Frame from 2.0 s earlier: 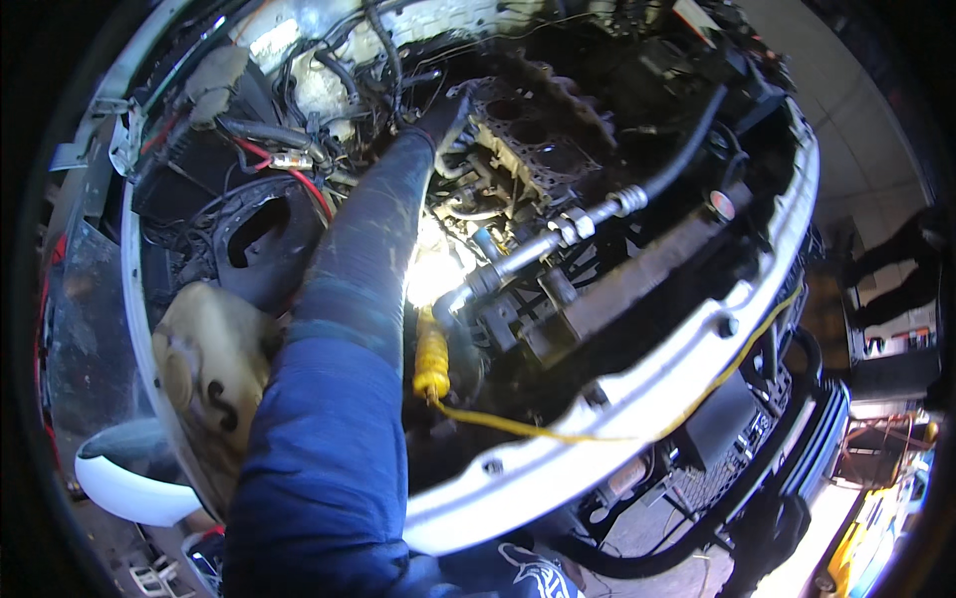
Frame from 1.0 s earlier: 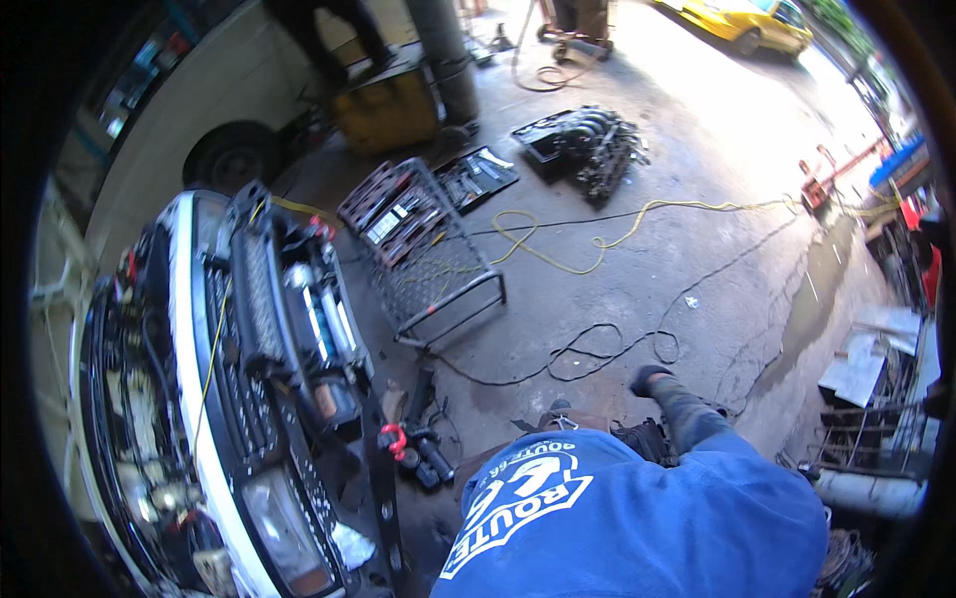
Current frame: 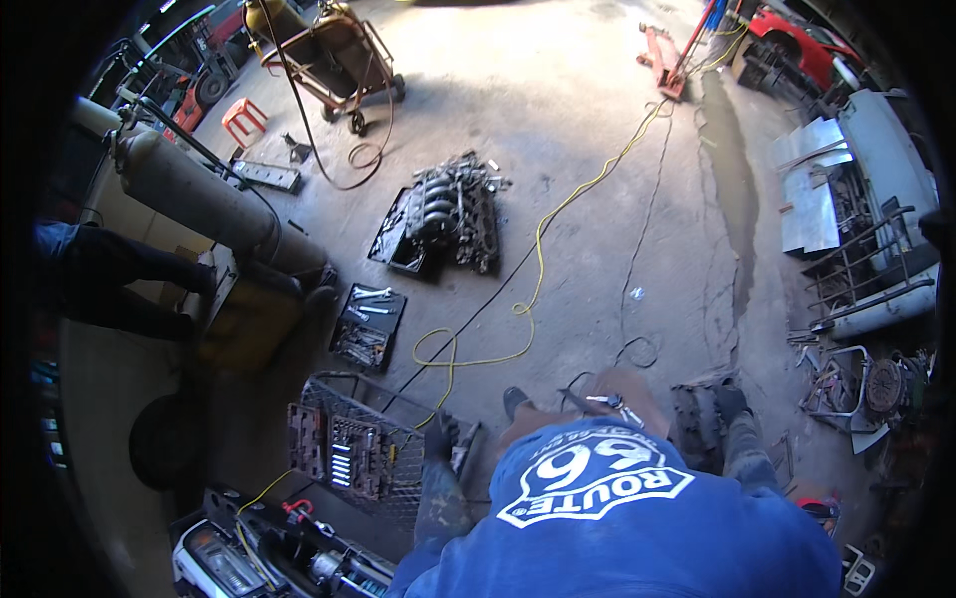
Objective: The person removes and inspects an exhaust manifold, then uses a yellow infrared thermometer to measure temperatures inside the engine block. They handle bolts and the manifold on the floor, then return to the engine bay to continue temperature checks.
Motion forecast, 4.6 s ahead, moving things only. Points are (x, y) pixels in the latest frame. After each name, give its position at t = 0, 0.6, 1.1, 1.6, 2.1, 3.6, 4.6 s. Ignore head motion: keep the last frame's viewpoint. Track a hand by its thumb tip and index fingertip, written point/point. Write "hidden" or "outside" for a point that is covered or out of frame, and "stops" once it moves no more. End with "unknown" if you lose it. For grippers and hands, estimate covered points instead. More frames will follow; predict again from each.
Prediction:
left hand: (441, 412)/(452, 416) (448, 376)/(454, 378) (550, 287)/(546, 294) (554, 272)/(554, 277) (608, 244)/(609, 255) (462, 201)/(454, 202) (434, 206)/(414, 209)
right hand: (710, 394)/(710, 395) (664, 251)/(665, 255) (602, 260)/(602, 263) (610, 197)/(614, 201) (609, 192)/(614, 198) (462, 199)/(455, 197) (462, 197)/(459, 195)

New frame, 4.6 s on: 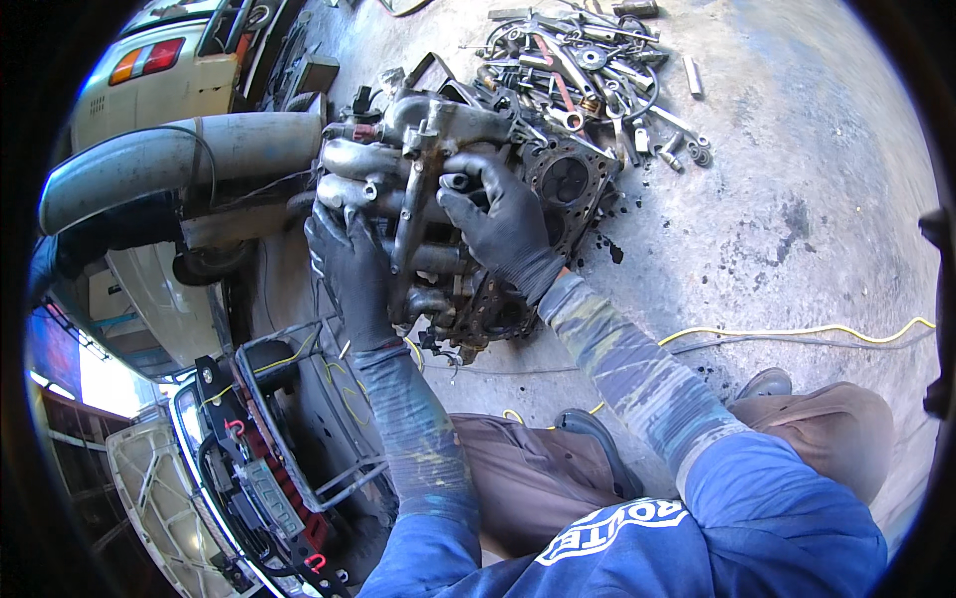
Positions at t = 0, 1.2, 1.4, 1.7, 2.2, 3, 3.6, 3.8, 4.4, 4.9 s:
left hand: (354, 210)/(313, 203) (355, 213)/(317, 204) (365, 222)/(343, 205) (368, 226)/(349, 211) (366, 244)/(359, 211) (364, 233)/(351, 202) (358, 243)/(360, 210) (355, 244)/(358, 210) (360, 244)/(362, 211) (363, 237)/(359, 210)
right hand: (447, 196)/(451, 175) (428, 373)/(419, 364) (467, 353)/(462, 344) (470, 357)/(470, 343) (573, 204)/(560, 198) (594, 144)/(586, 132) (590, 152)/(577, 138) (593, 153)/(581, 144) (626, 139)/(619, 149) (617, 186)/(609, 191)

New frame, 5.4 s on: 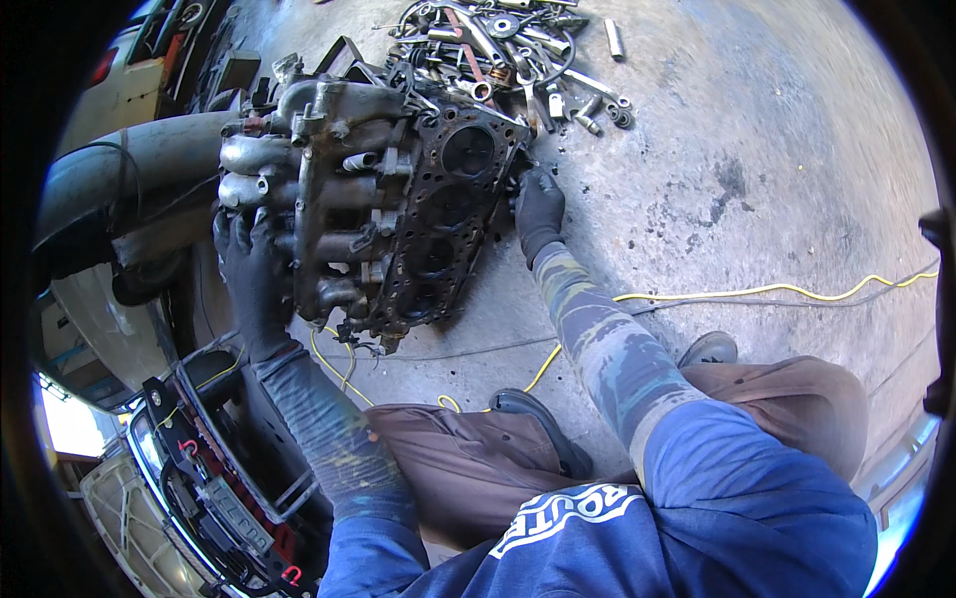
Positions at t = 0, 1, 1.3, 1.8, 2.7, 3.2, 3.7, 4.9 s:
cylinder head with silver manifold: (363, 205) (356, 205) (357, 207) (360, 207) (357, 205) (361, 199) (368, 195) (397, 174)
left hand: (266, 247)/(261, 203) (259, 249)/(259, 210) (260, 247)/(257, 211) (263, 249)/(259, 210) (262, 245)/(257, 204) (265, 246)/(256, 200) (275, 243)/(269, 194) outside
right hand: (524, 173)/(515, 178) (527, 138)/(516, 125) (530, 136)/(520, 127) (535, 133)/(522, 127) (486, 109)/(476, 99) (501, 107)/(491, 103) (505, 110)/(491, 97) (236, 394)/(242, 382)

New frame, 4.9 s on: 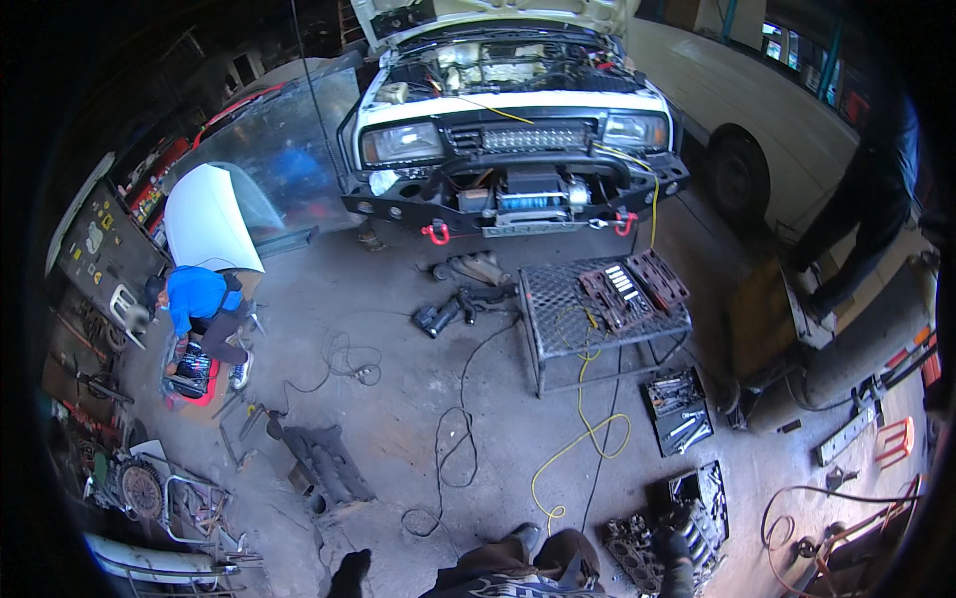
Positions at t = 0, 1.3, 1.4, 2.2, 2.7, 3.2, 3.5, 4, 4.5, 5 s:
left hand: (371, 552)/(371, 557) (387, 127)/(388, 125) (397, 109)/(398, 106) (403, 126)/(401, 126) (408, 118)/(405, 115) (417, 104)/(414, 103) (465, 108)/(460, 104) (459, 106)/(453, 105) (463, 110)/(460, 103) (465, 111)/(461, 104)
right hand: (655, 535)/(656, 537) (520, 127)/(529, 128) (523, 131)/(532, 131) (530, 143)/(554, 141) (527, 134)/(546, 136) (523, 133)/(537, 132) (537, 118)/(548, 121) (563, 137)/(571, 139) (568, 138)/(579, 139) (570, 145)/(585, 148)

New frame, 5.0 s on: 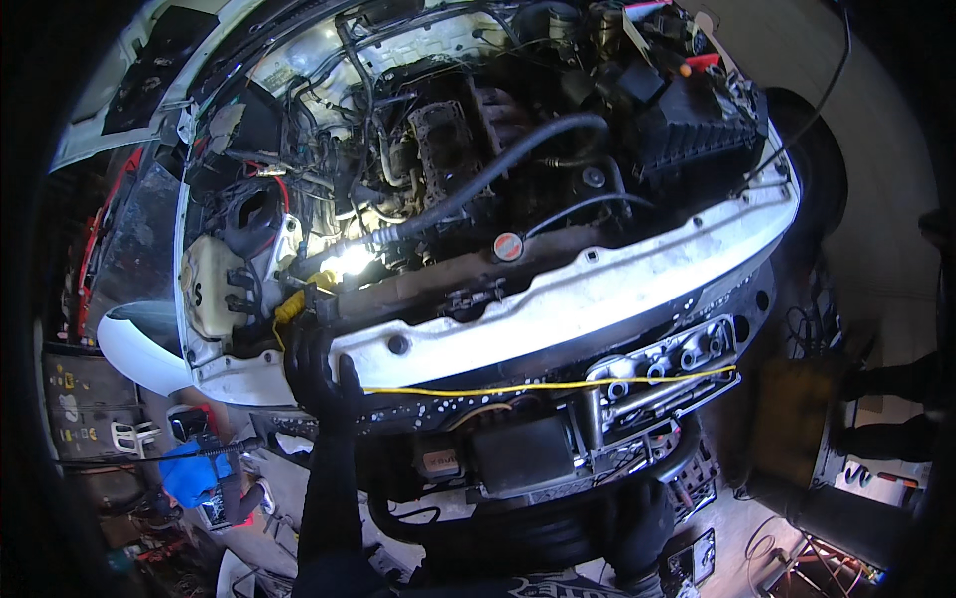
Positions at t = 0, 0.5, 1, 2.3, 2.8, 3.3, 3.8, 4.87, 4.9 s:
left hand: (343, 355)/(326, 330) (343, 331)/(328, 315) (340, 328)/(333, 340) (352, 347)/(347, 340) (353, 366)/(345, 365) (331, 273)/(323, 263) (472, 170)/(463, 156) (466, 183)/(461, 188) (463, 181)/(458, 184)
right hand: (603, 500)/(631, 485) (611, 502)/(628, 496) (583, 230)/(595, 205) (599, 230)/(614, 213) (558, 202)/(565, 188) (551, 213)/(560, 214) (556, 203)/(561, 204) (560, 219)/(572, 217) (560, 223)/(573, 219)

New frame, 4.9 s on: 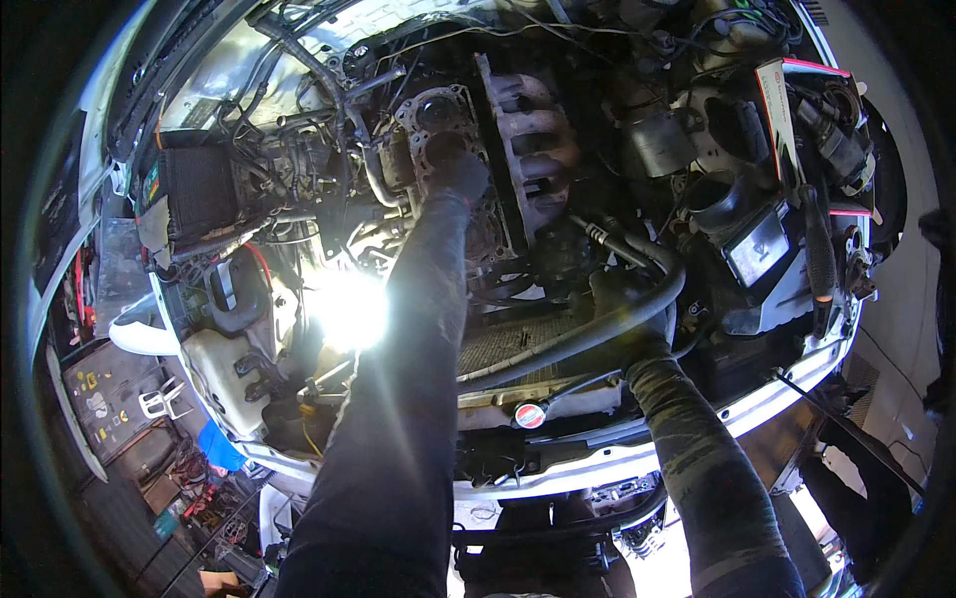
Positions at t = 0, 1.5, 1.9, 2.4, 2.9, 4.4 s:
left hand: (476, 175)/(469, 174) (400, 424)/(376, 399) (401, 421)/(376, 409) (404, 421)/(373, 399) stops
right hand: (592, 297)/(606, 281) (599, 284)/(622, 250) (606, 271)/(626, 246) (600, 274)/(624, 260) (611, 264)/(627, 255) (609, 264)/(627, 242)

